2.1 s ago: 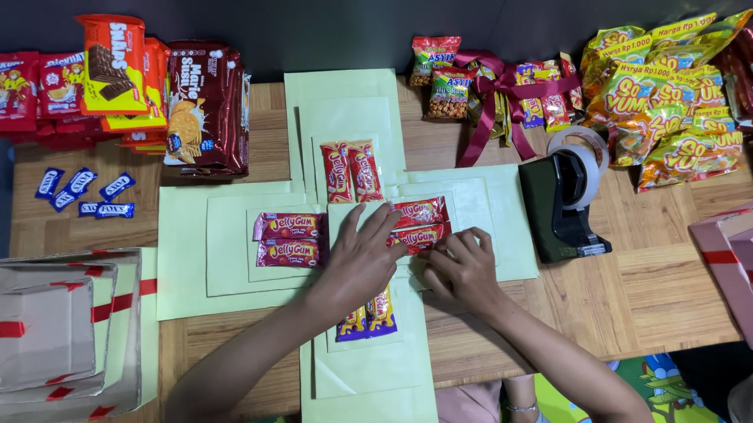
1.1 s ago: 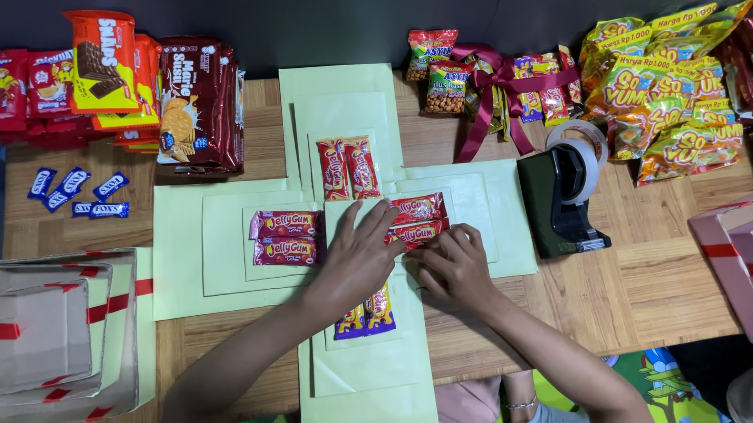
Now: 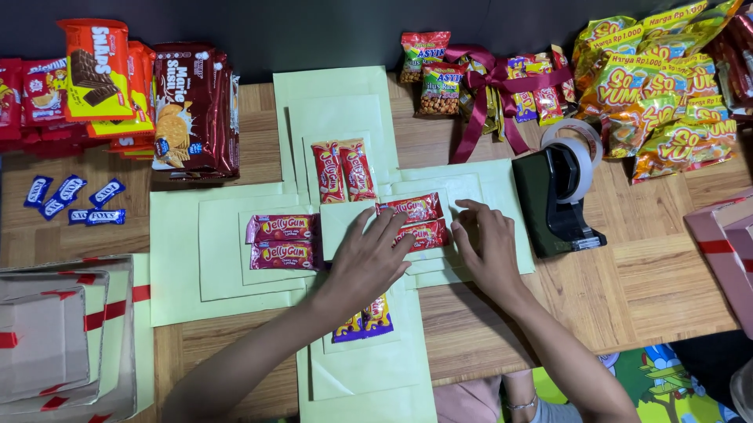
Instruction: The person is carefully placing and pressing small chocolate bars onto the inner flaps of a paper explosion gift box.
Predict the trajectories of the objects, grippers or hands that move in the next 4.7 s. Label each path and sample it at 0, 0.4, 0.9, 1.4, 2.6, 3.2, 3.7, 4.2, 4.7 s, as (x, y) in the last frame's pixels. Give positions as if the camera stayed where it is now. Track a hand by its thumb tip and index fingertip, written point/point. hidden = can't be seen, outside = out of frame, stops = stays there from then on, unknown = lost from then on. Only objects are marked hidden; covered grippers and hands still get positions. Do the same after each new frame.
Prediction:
left hand: (408, 261)/(410, 238) (408, 261)/(412, 230) (408, 263)/(413, 229) (410, 254)/(440, 232) (410, 250)/(439, 227) (409, 249)/(439, 227) (411, 252)/(438, 227) (412, 261)/(441, 230) (303, 241)/(311, 203)
right hand: (455, 226)/(458, 207) (456, 230)/(438, 217) (446, 239)/(430, 229) (445, 240)/(429, 229) (439, 249)/(430, 242) (438, 250)/(430, 242) (444, 250)/(440, 231) (443, 250)/(454, 210) (437, 232)/(441, 197)

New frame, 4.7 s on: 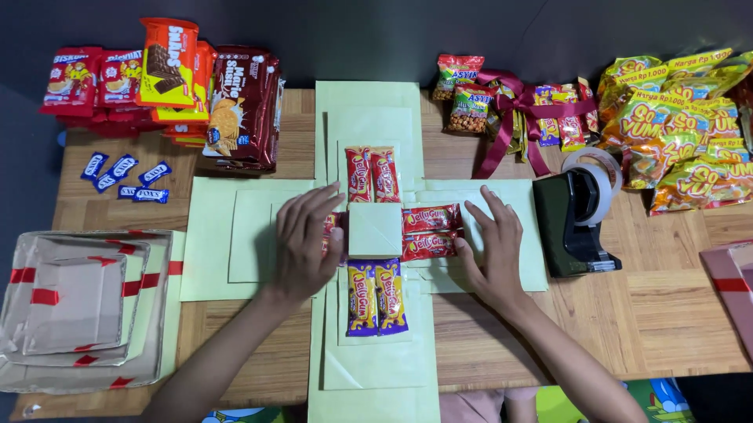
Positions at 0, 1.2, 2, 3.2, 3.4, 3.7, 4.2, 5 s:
left hand: (336, 231)/(346, 197) (302, 235)/(306, 209) (294, 236)/(307, 210) (337, 245)/(324, 197) (337, 238)/(326, 199) (329, 235)/(320, 199) (311, 223)/(308, 201) (307, 220)/(305, 199)
right hand: (458, 238)/(465, 205) (440, 231)/(437, 206) (441, 232)/(438, 205) (419, 250)/(424, 206) (419, 250)/(424, 205) (439, 235)/(442, 197) (426, 242)/(426, 209) (419, 217)/(419, 206)

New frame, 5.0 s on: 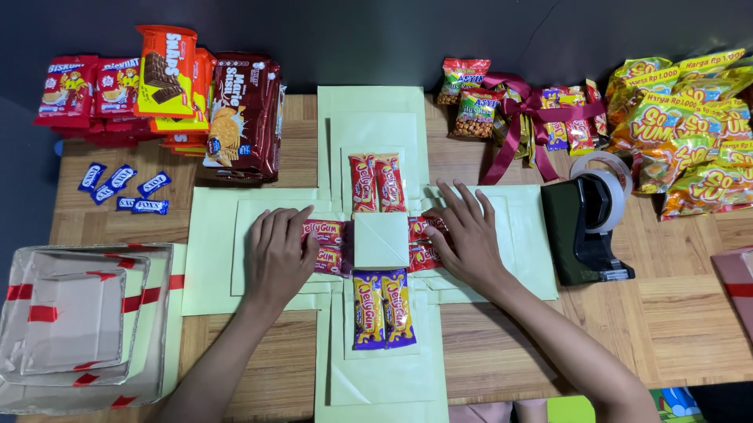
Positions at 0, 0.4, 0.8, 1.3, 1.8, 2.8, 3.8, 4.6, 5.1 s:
left hand: (311, 232)/(309, 210) (291, 228)/(301, 209) (277, 224)/(297, 218) (286, 229)/(311, 218) (312, 231)/(313, 219) (330, 248)/(325, 211) (343, 258)/(329, 207) (322, 247)/(320, 206) (323, 241)/(322, 216)
right hand: (426, 227)/(426, 215) (427, 228)/(424, 213) (429, 227)/(425, 213) (432, 227)/(426, 212) (453, 217)/(434, 212) (431, 231)/(428, 203) (429, 248)/(426, 205) (483, 222)/(452, 194) (442, 235)/(433, 212)

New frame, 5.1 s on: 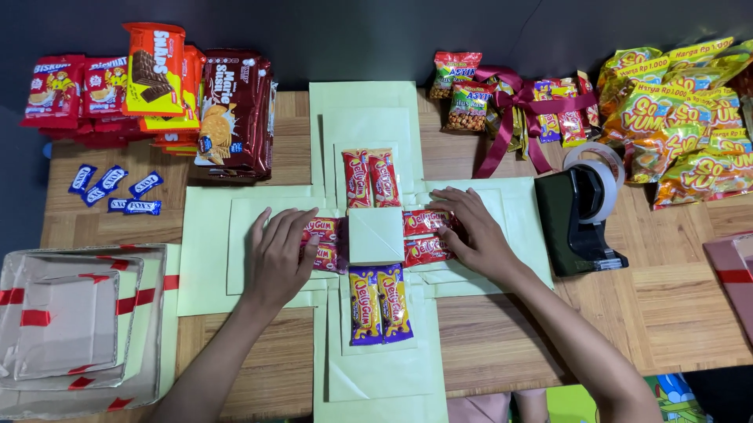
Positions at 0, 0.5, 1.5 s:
left hand: (318, 238)/(317, 213) (319, 236)/(316, 211) (296, 227)/(300, 206)
right hand: (437, 229)/(427, 206) (425, 256)/(420, 232) (425, 261)/(419, 232)

